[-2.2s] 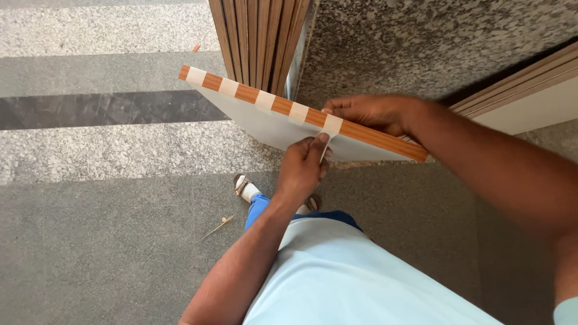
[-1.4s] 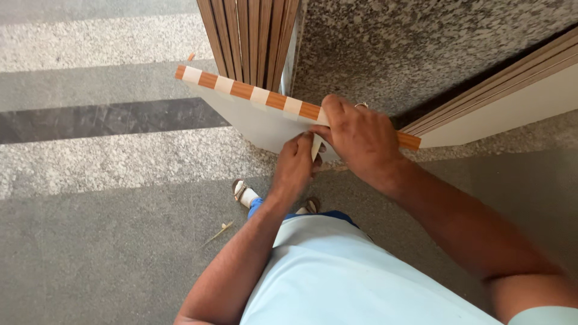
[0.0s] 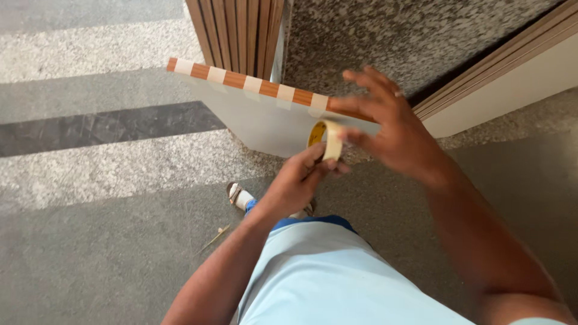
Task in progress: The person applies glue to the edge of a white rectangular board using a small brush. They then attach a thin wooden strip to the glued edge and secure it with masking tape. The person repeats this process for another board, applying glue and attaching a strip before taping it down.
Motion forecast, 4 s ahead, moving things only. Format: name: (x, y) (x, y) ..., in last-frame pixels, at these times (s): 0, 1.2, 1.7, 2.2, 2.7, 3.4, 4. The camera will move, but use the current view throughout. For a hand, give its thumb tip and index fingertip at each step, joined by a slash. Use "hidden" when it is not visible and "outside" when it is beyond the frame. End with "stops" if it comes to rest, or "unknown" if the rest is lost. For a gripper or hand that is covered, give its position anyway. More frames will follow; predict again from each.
white board with taped wooden edge: (266, 117) (282, 113) (281, 117) (271, 112) (288, 115) stops
masking tape roll: (325, 141) (338, 140) (339, 142) (335, 137) (369, 141) (366, 136) (364, 137)
left hand: (333, 160)/(342, 156) (338, 127)/(342, 147) (339, 123)/(343, 145) (329, 127)/(340, 143) (372, 163)/(375, 162) (370, 138)/(377, 151) (365, 140)/(372, 154)
right hand: (333, 140)/(331, 103) (323, 94)/(325, 107) (347, 107)/(346, 106) (337, 121)/(362, 96) (378, 139)/(379, 107) (373, 95)/(383, 94) (367, 96)/(372, 99)

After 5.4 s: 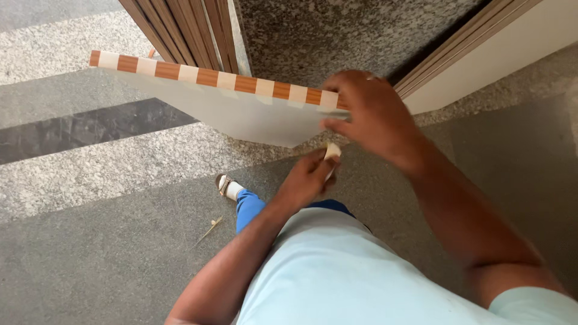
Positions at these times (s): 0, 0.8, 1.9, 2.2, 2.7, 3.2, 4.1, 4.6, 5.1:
white board with taped wooden edge: (239, 108) (244, 106) (245, 107) (247, 110) (243, 111) (243, 109) (244, 109) (207, 101) (184, 93)
masking tape roll: (331, 158) (332, 131) (331, 146) (329, 151) (329, 149) (328, 159) (106, 88) outside outside
left hand: (336, 159)/(339, 165) (345, 130)/(348, 152) (335, 125)/(340, 152) (332, 128)/(340, 153) (325, 128)/(341, 150) (332, 154)/(334, 174) (147, 99)/(103, 61) outside outside
right hand: (323, 122)/(336, 86) (352, 76)/(355, 75) (340, 76)/(319, 75) (334, 122)/(335, 100) (330, 122)/(335, 109) (326, 121)/(334, 107) (325, 114)/(333, 103) (312, 110)/(322, 101) (319, 97)/(323, 75)

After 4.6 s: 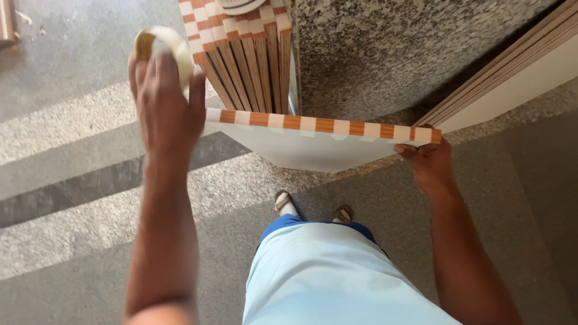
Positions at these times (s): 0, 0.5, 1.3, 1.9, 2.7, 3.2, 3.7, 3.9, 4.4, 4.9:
white board with taped wooden edge: (312, 143) (311, 141) (310, 145) (309, 146) (307, 162) (318, 163) (306, 166) (302, 167) (298, 160) (303, 162)
masking tape roll: (164, 56) (204, 13) (188, 37) stops
left hand: (204, 67)/(180, 53) (236, 37)/(218, 3) (392, 190)/(394, 130) (250, 138)/(221, 95) (303, 88)/(292, 72) (336, 90)/(325, 90) (315, 91)/(290, 109) (284, 86)/(257, 97) (264, 95)/(245, 105) (254, 99)/(247, 99)
right hand: (393, 142)/(401, 135) (412, 137)/(408, 118) (419, 126)/(418, 110) (397, 129)/(426, 100) (318, 138)/(338, 111) (357, 107)/(356, 99) (354, 111)/(351, 96) (351, 110)/(345, 87) (287, 116)/(301, 88) (345, 127)/(363, 98)

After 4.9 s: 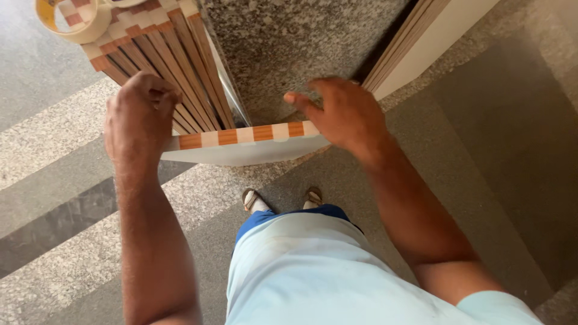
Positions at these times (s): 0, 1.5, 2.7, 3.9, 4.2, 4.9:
white board with taped wooden edge: (248, 149) (143, 140) (34, 71) (69, 72) (82, 72) (88, 66)
left hand: (176, 92)/(168, 94) outside/(1, 85) outside outside outside outside
right hand: (280, 101)/(292, 69) (213, 134)/(225, 118) (29, 102)/(73, 108) (74, 101)/(112, 126) (96, 113)/(115, 140) (82, 106)/(105, 130)

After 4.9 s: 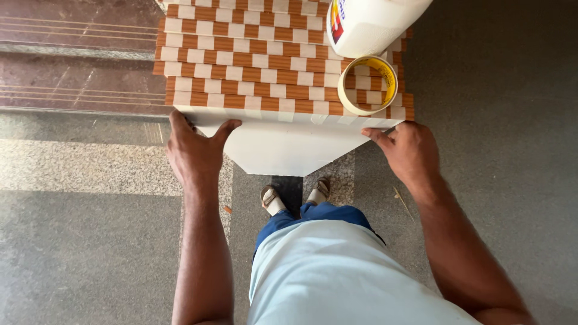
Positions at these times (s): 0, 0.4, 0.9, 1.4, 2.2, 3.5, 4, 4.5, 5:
masking tape roll: (368, 86) (368, 86) (291, 64) (288, 57) (273, 53) (273, 53) hidden hidden hidden
white plastic glue jar: (372, 24) (372, 24) (372, 24) outside outside outside outside outside outside
left hand: (238, 126)/(192, 122) (231, 124)/(189, 112) (227, 115)/(220, 118) (311, 69)/(298, 85) (369, 53)/(336, 13) outside outside outside outside
right hand: (364, 133)/(383, 134) (363, 132)/(388, 100) (293, 104)/(305, 79) (347, 53)/(403, 4) (376, 42)/outside outside outside outside outside

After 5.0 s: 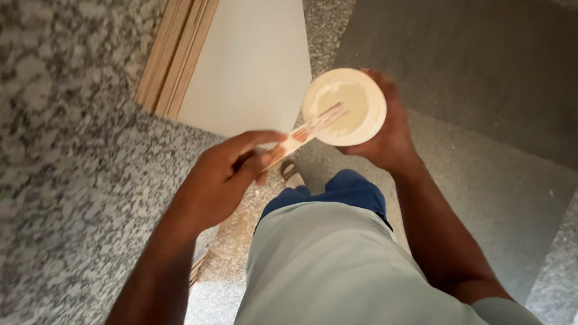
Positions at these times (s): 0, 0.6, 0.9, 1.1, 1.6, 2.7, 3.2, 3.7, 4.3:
white plastic glue jar: (344, 107) outside outside outside outside outside outside (294, 76) outside
wooden glue spreader stick: (300, 136) outside outside outside (312, 10) outside outside outside outside
yellow jar lid: hidden hidden outside outside outside outside outside (271, 115) outside
left hand: (259, 161)/(279, 139) (336, 26)/(331, 2) (360, 15)/outside (352, 54)/(353, 32) (310, 49)/(308, 50) outside outside (339, 110)/(234, 81) outside
right hand: (333, 146)/(365, 77) (369, 35)/outside (376, 8)/outside outside outside outside outside (330, 107)/(256, 57) outside

